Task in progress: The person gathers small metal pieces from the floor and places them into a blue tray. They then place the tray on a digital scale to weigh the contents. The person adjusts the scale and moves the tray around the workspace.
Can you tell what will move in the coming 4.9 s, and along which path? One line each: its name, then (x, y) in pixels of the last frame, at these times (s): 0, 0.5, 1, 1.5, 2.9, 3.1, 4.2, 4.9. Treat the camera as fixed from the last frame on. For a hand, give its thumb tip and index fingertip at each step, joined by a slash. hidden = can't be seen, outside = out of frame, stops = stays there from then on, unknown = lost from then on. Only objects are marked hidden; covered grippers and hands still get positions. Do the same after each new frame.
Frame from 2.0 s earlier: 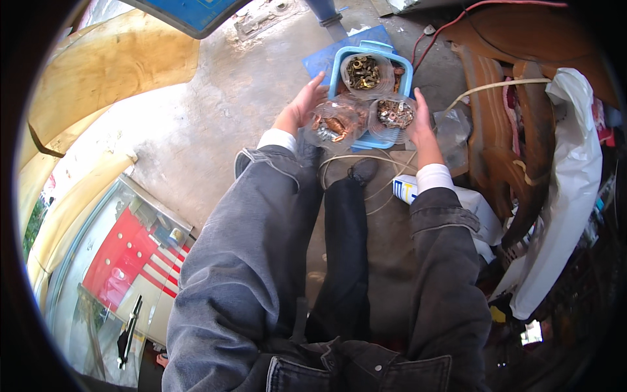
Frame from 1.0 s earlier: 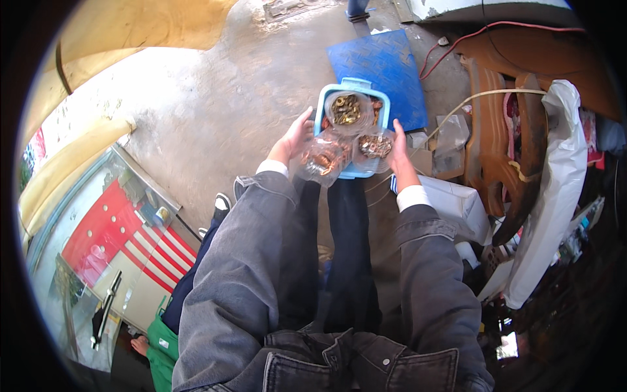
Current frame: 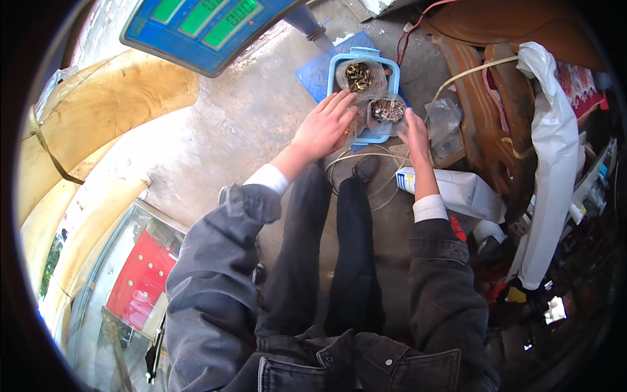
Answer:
clear plastic container of brass pieces: (360, 77) (357, 81) (353, 87) (252, 184) (307, 124) (321, 120) hidden hidden
clear plastic container of copper scraps: (353, 122) (344, 122) (350, 134) (285, 215) (335, 173) (343, 172) (306, 163) (295, 137)
clear plastic container of silvery metal bits: (387, 112) (386, 112) (406, 199) (409, 226) (397, 205) (395, 201) (342, 179) (336, 161)
left hand: (347, 128)/(356, 108) (340, 110)/(336, 110) (341, 127)/(337, 124) (263, 212)/(260, 212) (306, 164)/(304, 162) (315, 159)/(314, 157) (287, 171)/(286, 174) (286, 144)/(266, 141)
right hand: (409, 109)/(400, 113) (395, 129)/(394, 136) (407, 211)/(397, 216) (405, 236)/(395, 235) (396, 218)/(384, 222) (392, 215)/(381, 219) (355, 188)/(353, 191) (384, 151)/(383, 155)

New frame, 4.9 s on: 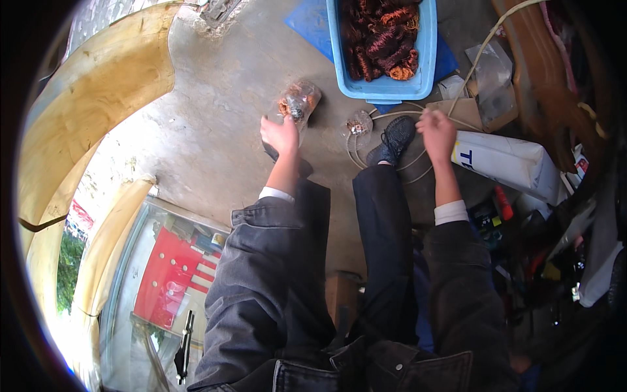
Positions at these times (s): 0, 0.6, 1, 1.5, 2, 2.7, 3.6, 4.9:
light blue tray of copper wire coils: (382, 41) (353, 49) (201, 102) (218, 109) stops
clear plastic container of copper scraps: (298, 102) (298, 102) (298, 102) (291, 104) (306, 102) (388, 50) (388, 49) (328, 104)
left hand: (289, 114)/(263, 114) (311, 58)/(308, 55) (201, 130)/(202, 124) (242, 120)/(240, 118) (267, 214)/(265, 210) (299, 246)/(292, 243) (301, 241)/(295, 240) (301, 214)/(298, 212)
right hand: (422, 111)/(421, 117) (392, 86)/(391, 77) (247, 114)/(258, 98) (297, 105)/(304, 88) (320, 116)/(323, 121) (390, 68)/(383, 84) (384, 134)/(380, 141) (340, 113)/(346, 115)

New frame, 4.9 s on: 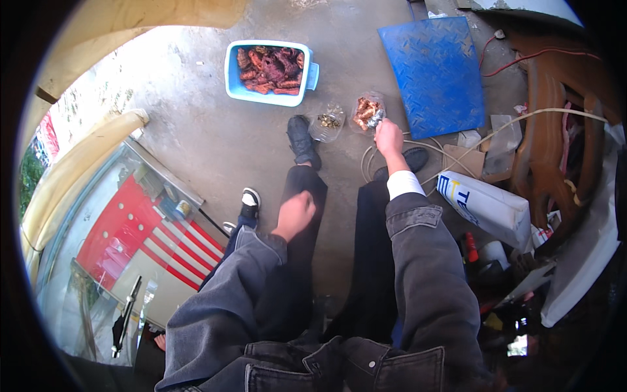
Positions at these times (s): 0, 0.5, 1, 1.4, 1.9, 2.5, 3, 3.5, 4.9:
clear plastic container of brass pieces: (327, 122) (327, 122) (327, 118) (304, 135) (231, 93) (243, 81) stops
clear plastic container of copper scraps: (368, 113) (379, 118) (382, 116) (388, 115) (385, 115) (381, 114) (338, 104) (267, 81) (270, 78)
clear plastic container of silvery metal bits: (389, 143) (389, 143) (389, 143) (389, 143) (389, 143) (389, 143) (389, 143) (389, 143) (378, 122)
left hand: (314, 204)/(311, 201) (351, 128)/(339, 127) (343, 116)/(340, 122) (304, 147)/(308, 152) (229, 105)/(235, 109) (255, 111)/(247, 106) (323, 133)/(306, 118) (264, 99)/(267, 91) (288, 103)/(283, 103)
right hand: (378, 124)/(381, 128) (383, 154)/(388, 155) (385, 135)/(385, 137) (392, 133)/(391, 131) (391, 132)/(391, 128) (393, 134)/(388, 141) (361, 130)/(357, 144) (284, 115)/(288, 122) (381, 134)/(382, 135)

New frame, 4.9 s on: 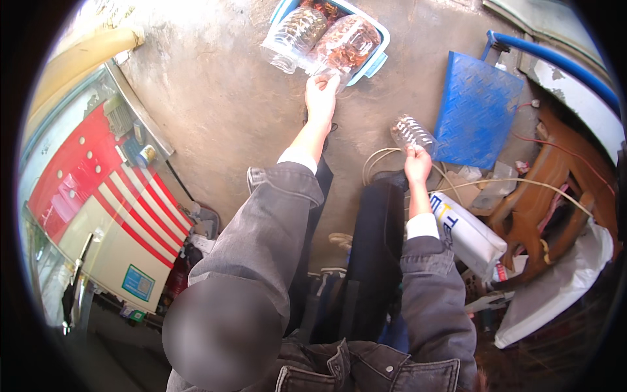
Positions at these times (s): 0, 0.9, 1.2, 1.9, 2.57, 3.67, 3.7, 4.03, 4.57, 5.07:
clear plastic container of brass pieces: (295, 35) (287, 43) (286, 40) (286, 40) (286, 40) (286, 40) (286, 40) (299, 39) (295, 27) (313, 45)
clear plastic container of copper scraps: (345, 47) (313, 60) (313, 60) (313, 60) (330, 58) (328, 66) (328, 66) (328, 66) (328, 66) (363, 77)
clear plastic container of silvery metal bits: (412, 134) (313, 11) (315, 11) (321, 11) (354, 11) (343, 24) (343, 24) (349, 22) (311, 13) (351, 24)
left hand: (337, 79)/(326, 76) (277, 62)/(285, 67) (281, 57)/(286, 61) (336, 93)/(331, 86) (366, 78)/(366, 81) (298, 71)/(299, 78) (288, 63)/(286, 70) (302, 56)/(291, 54) (305, 24)/(277, 15) (277, 21)/(286, 20)
right hand: (409, 146)/(407, 146) (319, 42)/(320, 36) (316, 46)/(317, 39) (335, 26)/(358, 14) (383, 11)/(381, 6) (363, 17)/(359, 17) (363, 17)/(360, 17) (375, 16)/(382, 10) (303, 20)/outside (412, 47)/(406, 54)

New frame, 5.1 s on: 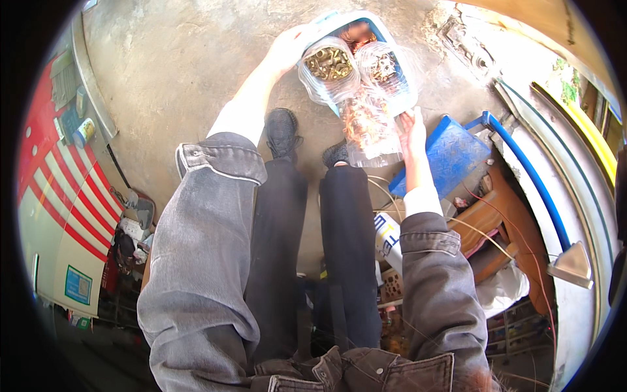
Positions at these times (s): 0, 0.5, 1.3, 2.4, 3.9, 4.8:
light blue tray of copper wire coils: (360, 67) (359, 67) (255, 306) (212, 344) (210, 335) (186, 320)
clear plastic container of brass pieces: (329, 68) (327, 70) (264, 313) (227, 343) (221, 338) (194, 322)
clear plastic container of copper scraps: (369, 123) (369, 125) (336, 331) (204, 367) (204, 334) (183, 326)
clear plastic container of silvery metal bits: (382, 68) (382, 69) (258, 299) (209, 347) (212, 336) (184, 321)
left hand: (312, 30)/(317, 29) (320, 20)/(328, 28) (204, 319)/(224, 298) (237, 340)/(232, 331) (223, 340)/(224, 337) (194, 322)/(193, 320)
right hand: (421, 107)/(409, 105) (414, 112)/(385, 107) (384, 273)/(349, 271) (176, 354)/(191, 354) (194, 330)/(198, 329) (171, 319)/(176, 317)

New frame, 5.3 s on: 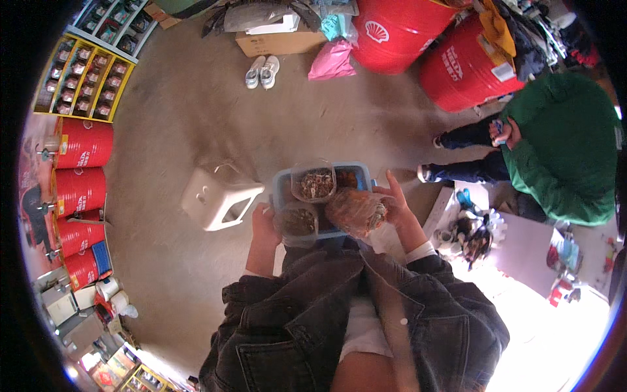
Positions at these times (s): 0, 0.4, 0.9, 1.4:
light blue tray of copper wire coils: (323, 201) (360, 115) (381, 93) (376, 87)
clear plastic container of brass pieces: (297, 222) (341, 128) (372, 101) (367, 89)
clear plastic container of copper scraps: (356, 212) (393, 135) (405, 102) (393, 94)
clear plastic container of silvery metal bits: (315, 182) (363, 104) (386, 88) (382, 77)
left hand: (276, 210)/(278, 207) (320, 104)/(328, 106) (355, 82)/(360, 85) (354, 74)/(360, 80)
right hand: (390, 173)/(364, 191) (416, 113)/(392, 126) (415, 93)/(406, 104) (405, 84)/(395, 93)

